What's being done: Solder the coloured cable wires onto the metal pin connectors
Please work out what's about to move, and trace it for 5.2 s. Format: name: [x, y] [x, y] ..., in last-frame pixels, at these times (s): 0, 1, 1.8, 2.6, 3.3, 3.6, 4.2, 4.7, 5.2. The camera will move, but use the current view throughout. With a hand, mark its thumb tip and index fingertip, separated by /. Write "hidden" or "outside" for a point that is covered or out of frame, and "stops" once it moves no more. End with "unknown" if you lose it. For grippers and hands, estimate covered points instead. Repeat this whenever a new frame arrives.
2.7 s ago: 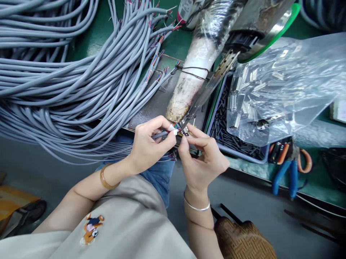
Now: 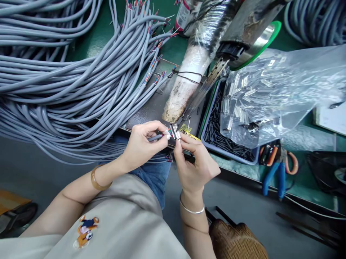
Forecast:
grey cable with coloured wires: [155, 138] [155, 163] [154, 155] [155, 163] [150, 176] [157, 170] [160, 152] [160, 159] [156, 161]
metal pin connector: [175, 132] [180, 154] [179, 150] [181, 161] [177, 189] [180, 184] [176, 158] [178, 167] [178, 173]
thin solder wire: [188, 128] [191, 147] hidden [199, 142] [219, 155] [223, 112] [219, 108] [202, 136] [198, 136]
small black sleeve: hidden hidden hidden hidden hidden hidden [216, 136] [190, 158] [171, 160]
left hand: [168, 137]/[168, 138] [165, 169]/[163, 169] [161, 164]/[161, 154] [165, 166]/[164, 170] [164, 187]/[168, 190] [171, 180]/[170, 183] [171, 158]/[167, 157] [169, 165]/[168, 164] [169, 168]/[168, 160]
right hand: [177, 142]/[177, 145] [185, 161]/[187, 167] unknown

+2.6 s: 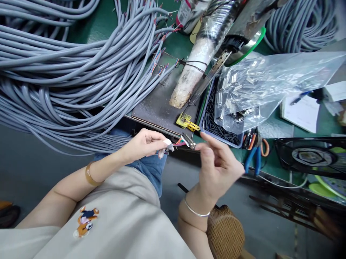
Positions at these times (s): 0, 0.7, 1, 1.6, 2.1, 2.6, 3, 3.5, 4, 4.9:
grey cable with coloured wires: [164, 145] [160, 157] [165, 151] [167, 136] [167, 142] [164, 144] [168, 136] [165, 135] [164, 129] [163, 121]
metal pin connector: [188, 141] [185, 165] [187, 161] [182, 140] [184, 148] [185, 152] [185, 137] [180, 129] [179, 124] [182, 115]
thin solder wire: [204, 124] [219, 135] [219, 102] [215, 99] [205, 120] [202, 119] [199, 119] [196, 119] [202, 128] [194, 110]
small black sleeve: hidden hidden hidden [211, 124] [195, 139] [178, 141] hidden hidden hidden hidden
left hand: [175, 146]/[172, 151] [174, 164]/[176, 167] [179, 159]/[178, 162] [178, 140]/[173, 140] [176, 146]/[175, 147] [176, 149]/[175, 143] [185, 138]/[178, 138] [180, 141]/[175, 138] [180, 134]/[171, 132] [178, 118]/[174, 120]
right hand: [202, 145]/[201, 136] [212, 149]/[205, 143] [219, 124]/[217, 128] [211, 126]/[210, 127] [204, 140]/[200, 141] [182, 143]/[179, 146] [186, 145]/[188, 135] [184, 140]/[184, 133] [219, 144]/[220, 139] [186, 124]/[187, 127]

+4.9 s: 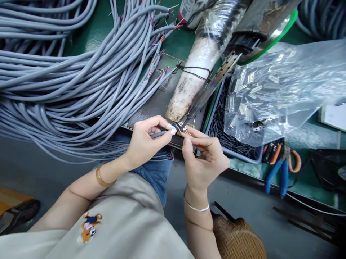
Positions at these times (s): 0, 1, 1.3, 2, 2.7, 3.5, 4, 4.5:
grey cable with coloured wires: [158, 135] [159, 135] [159, 134] [159, 145] [160, 135] [160, 137] [158, 169] hidden
metal pin connector: [180, 128] [179, 129] [181, 128] [176, 136] [178, 128] [179, 129] [173, 168] hidden
thin solder wire: [194, 122] hidden hidden hidden hidden hidden [205, 132] [227, 164]
left hand: [175, 132]/[171, 133] [174, 133]/[171, 135] [175, 132]/[171, 134] [173, 146]/[168, 145] [176, 134]/[168, 134] [176, 136]/[171, 137] [164, 174]/[168, 177] [145, 98]/[143, 88]
right hand: [184, 138]/[186, 142] [180, 136]/[182, 139] [180, 135]/[183, 137] [181, 147]/[182, 150] [182, 139]/[183, 140] [182, 140]/[182, 142] [206, 156]/[210, 156] [212, 201]/[204, 183]

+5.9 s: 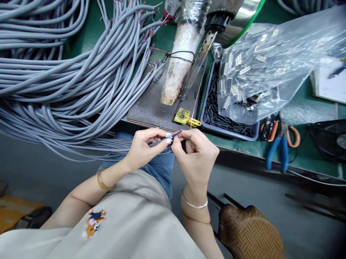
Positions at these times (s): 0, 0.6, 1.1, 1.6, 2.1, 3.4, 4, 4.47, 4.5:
grey cable with coloured wires: [159, 140] [159, 140] [158, 143] [156, 141] [155, 137] [159, 144] [154, 145] stops
thin solder wire: [193, 115] [189, 115] [190, 115] [185, 115] [184, 120] stops
left hand: [174, 143]/[172, 140] [178, 147]/[170, 140] [175, 148]/[170, 143] [172, 143]/[165, 139] [171, 140]/[165, 137] [168, 141]/[174, 140] [171, 145]/[171, 146] stops

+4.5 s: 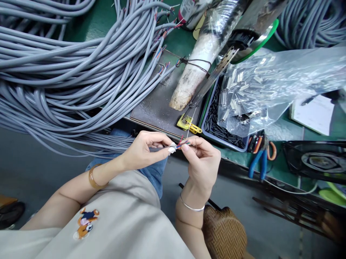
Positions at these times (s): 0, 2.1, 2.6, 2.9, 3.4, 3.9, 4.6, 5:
grey cable with coloured wires: [158, 149] [165, 147] [155, 133] [156, 138] [160, 137] [162, 138] [163, 138] [165, 137]
metal pin connector: hidden hidden hidden hidden [270, 127] [262, 141] [219, 131] [185, 133]
thin solder wire: [190, 124] [250, 150] hidden hidden hidden [250, 130] hidden hidden
left hand: [175, 150]/[175, 152] [183, 149]/[181, 154] [170, 133]/[160, 132] [169, 134]/[160, 134] [178, 136]/[167, 137] [179, 138]/[169, 138] [180, 138]/[169, 139] [182, 137]/[171, 136]
right hand: [179, 143]/[180, 145] [239, 164]/[243, 150] [237, 120]/[236, 120] [230, 119]/[227, 119] [270, 133]/[272, 136] [274, 141]/[282, 151] [219, 140]/[221, 140] [183, 147]/[179, 144]

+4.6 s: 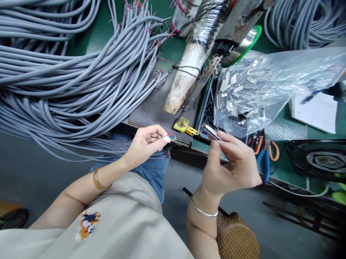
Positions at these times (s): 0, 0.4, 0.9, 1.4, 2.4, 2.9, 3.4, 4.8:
grey cable with coloured wires: [159, 141] [160, 139] [160, 135] [162, 127] [149, 154] [142, 156] [150, 148] [165, 127]
metal pin connector: [212, 133] [181, 136] [180, 132] [181, 126] [199, 130] [200, 132] [199, 133] [182, 127]
left hand: [174, 141]/[165, 142] [176, 139]/[167, 138] [175, 135]/[167, 138] [181, 128]/[170, 131] [154, 161]/[156, 163] [145, 163]/[141, 167] [158, 153]/[150, 151] [177, 127]/[170, 130]
right hand: [213, 142]/[214, 142] [179, 149]/[175, 147] [185, 138]/[187, 142] [184, 134]/[186, 137] [201, 136]/[207, 138] [201, 139]/[207, 140] [199, 141]/[205, 142] [184, 134]/[187, 137]

